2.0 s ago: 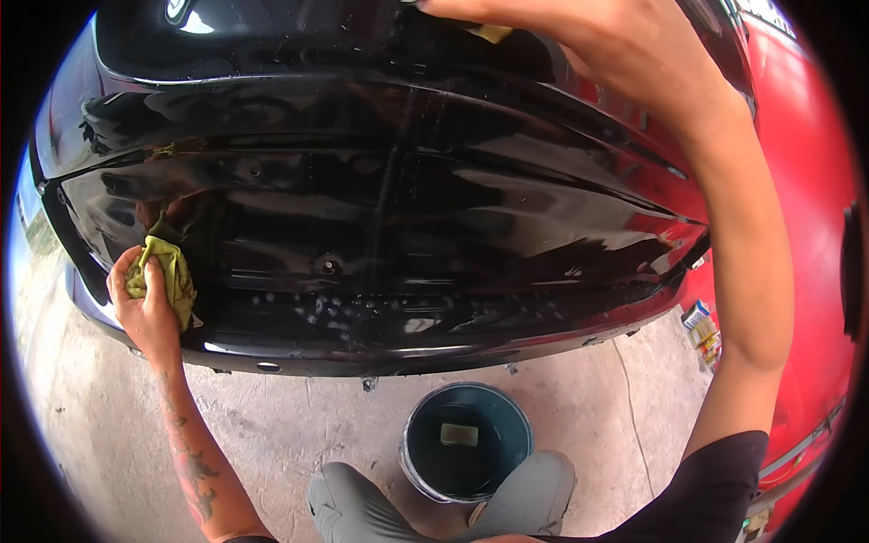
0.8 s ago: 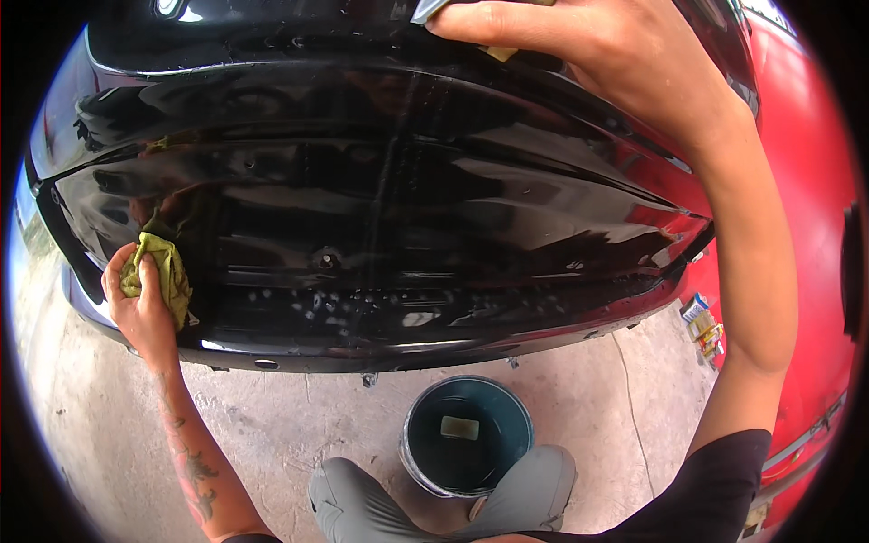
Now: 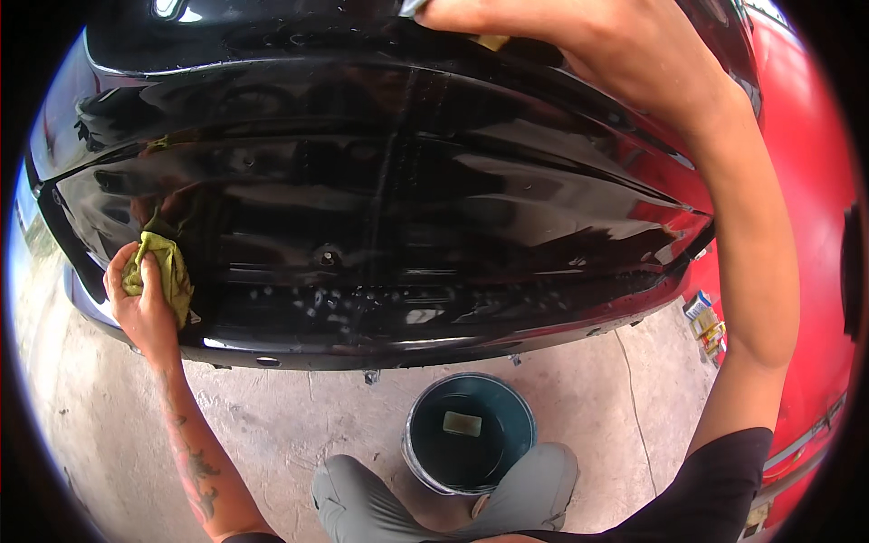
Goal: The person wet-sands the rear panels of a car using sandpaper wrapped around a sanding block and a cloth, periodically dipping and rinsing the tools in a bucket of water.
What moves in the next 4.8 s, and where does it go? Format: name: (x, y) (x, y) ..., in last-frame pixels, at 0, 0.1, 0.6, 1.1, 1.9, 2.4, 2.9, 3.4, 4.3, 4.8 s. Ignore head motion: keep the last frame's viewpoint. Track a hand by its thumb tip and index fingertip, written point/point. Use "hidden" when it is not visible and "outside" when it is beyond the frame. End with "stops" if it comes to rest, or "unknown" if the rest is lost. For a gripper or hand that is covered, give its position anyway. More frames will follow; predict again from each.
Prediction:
sanding block wrapped in gray sandpaper: (468, 19) (455, 16) (494, 5) (474, 19) (460, 19) (469, 25) (460, 17) (478, 6) (459, 19) (469, 22)
right hand: (496, 27)/(461, 15) (484, 24)/(448, 13) outside (486, 21)/(458, 3) (490, 11)/(455, 8) (489, 11)/(455, 10) (477, 8)/(445, 3) outside (473, 10)/(436, 9) (490, 19)/(458, 13)

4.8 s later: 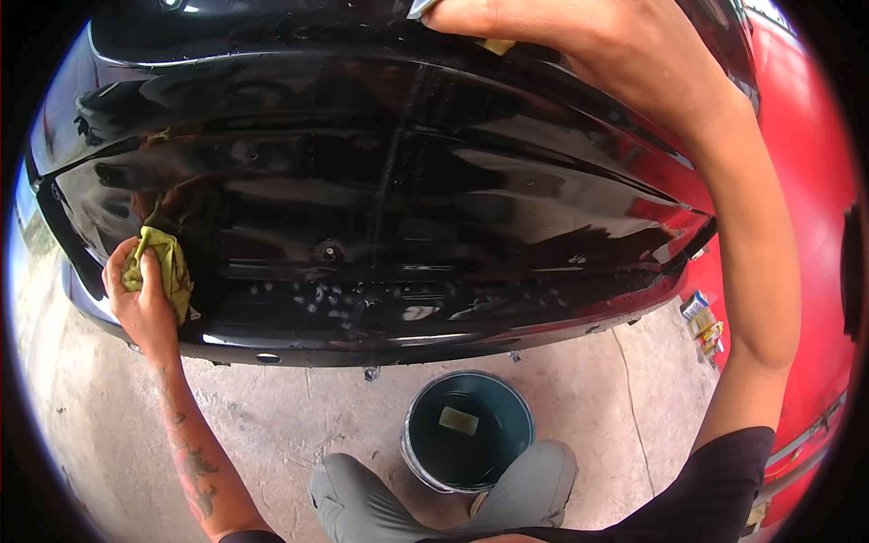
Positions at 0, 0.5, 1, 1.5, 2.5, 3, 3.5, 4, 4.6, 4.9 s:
yellow-green cloth: (162, 269) (161, 270) (161, 271) (162, 270) (162, 268) (162, 268) (162, 269) (161, 269) (160, 263) (259, 336)
sanding block wrapped in gray sandpaper: (475, 20) (464, 15) (507, 12) (487, 22) (510, 2) (504, 18) (497, 16) (462, 7) (520, 389) (470, 428)
right hand: (496, 17)/(465, 11) (476, 13)/(445, 9) outside (505, 22)/(474, 15) outside (515, 34)/outside (500, 24)/outside (480, 13)/outside (513, 402)/(521, 370) (461, 427)/(460, 401)

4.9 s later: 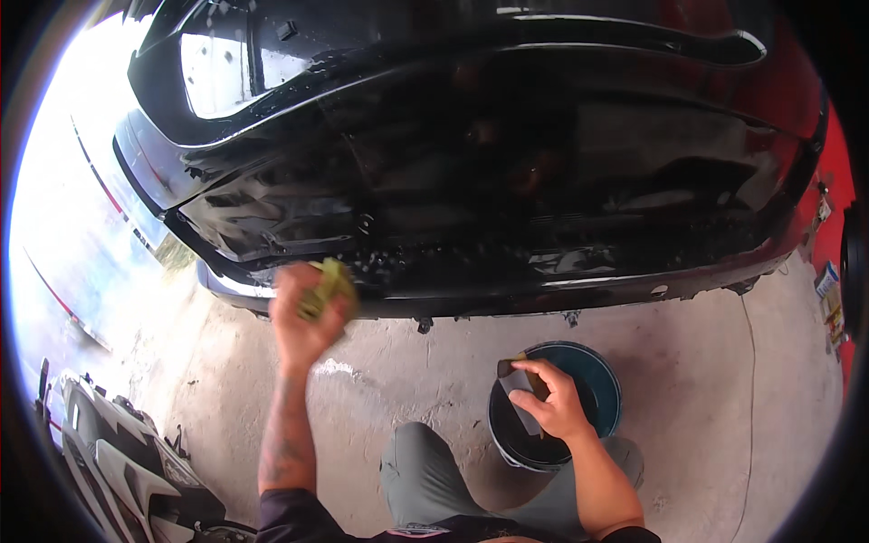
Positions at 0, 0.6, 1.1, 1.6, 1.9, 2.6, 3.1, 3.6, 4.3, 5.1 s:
yellow-green cloth: (327, 292) (506, 386) (520, 377) (534, 369) (536, 365) (541, 363) (545, 362) (544, 366) (537, 363) (538, 359)
sanding block wrapped in gray sandpaper: (523, 394) (531, 398) (525, 427) (535, 420) (536, 417) (540, 414) (545, 413) (546, 417) (540, 409) (538, 405)
left hand: (337, 299)/(322, 282) (524, 381)/(511, 334) (439, 402)/(421, 370) (422, 501)/(403, 467) (282, 262)/(200, 172) (384, 39)/outside (163, 206)/(121, 155) (412, 477)/(394, 468) (391, 367)/(393, 341) (348, 145)/(307, 69)
right hand: (513, 391)/(517, 365) (529, 366)/(524, 353) (546, 364)/(517, 358) (560, 358)/(533, 349) (560, 352)/(534, 343) (565, 348)/(538, 342) (569, 349)/(545, 341) (569, 349)/(544, 341) (558, 342)/(534, 343) (557, 344)/(534, 342)

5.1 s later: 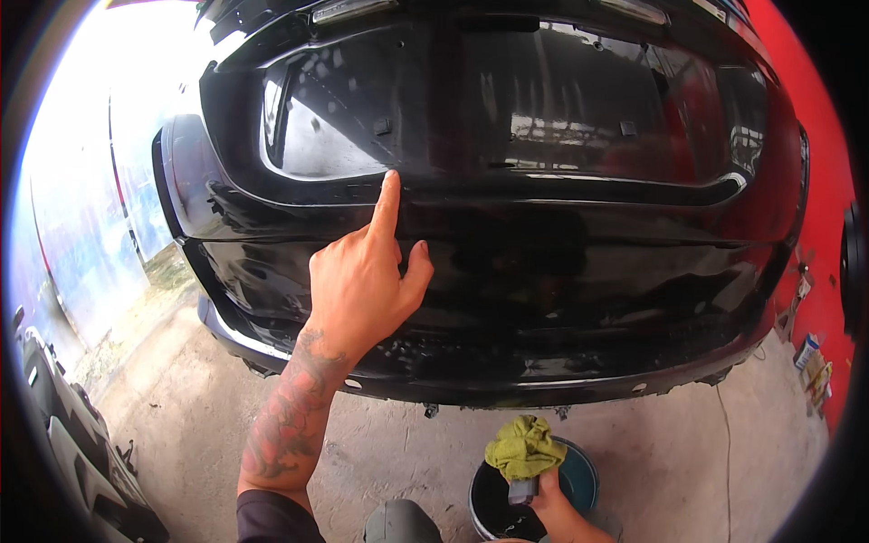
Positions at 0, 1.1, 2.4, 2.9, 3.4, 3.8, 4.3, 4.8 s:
yellow-green cloth: (524, 447) (526, 448) (472, 447) (344, 336) (339, 338) (337, 337) (337, 337) (330, 334)
sanding block wrapped in gray sandpaper: (521, 486) (522, 489) (500, 497) (528, 474) (551, 480) (559, 481) (563, 484) (556, 495)
left hand: (411, 248)/(390, 170) (401, 238)/(400, 180) (475, 466)/(462, 429) (344, 341)/(331, 312) (339, 346)/(325, 314) (337, 347)/(322, 314) (337, 346)/(323, 314) (328, 339)/(317, 310)
right hand: (542, 433)/(521, 431) (544, 433)/(521, 430) (508, 458)/(488, 454) (529, 474)/(536, 459) (542, 480)/(549, 469) (545, 478)/(553, 466) (549, 479)/(557, 468) (541, 492)/(545, 478)

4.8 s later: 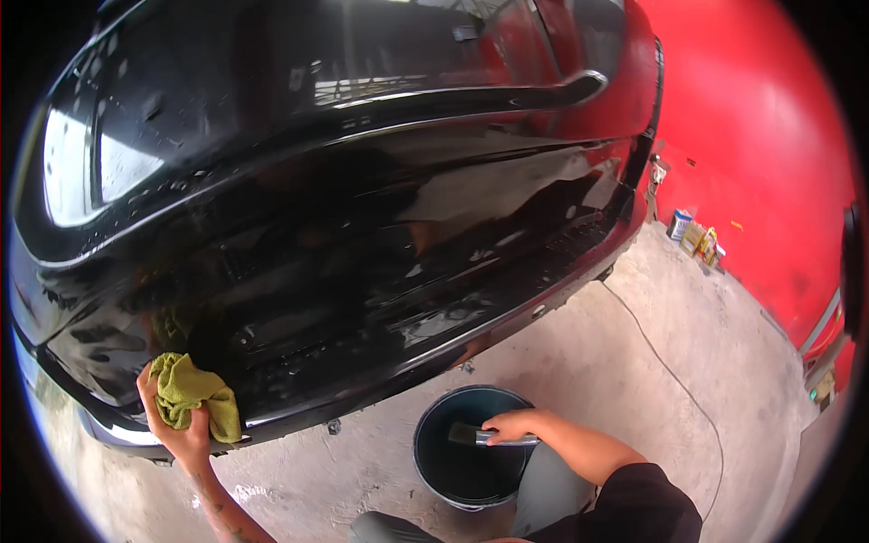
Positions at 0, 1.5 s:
yellow-green cloth: (193, 392) (453, 482)
left hand: (194, 399)/(168, 371) (463, 467)/(450, 456)

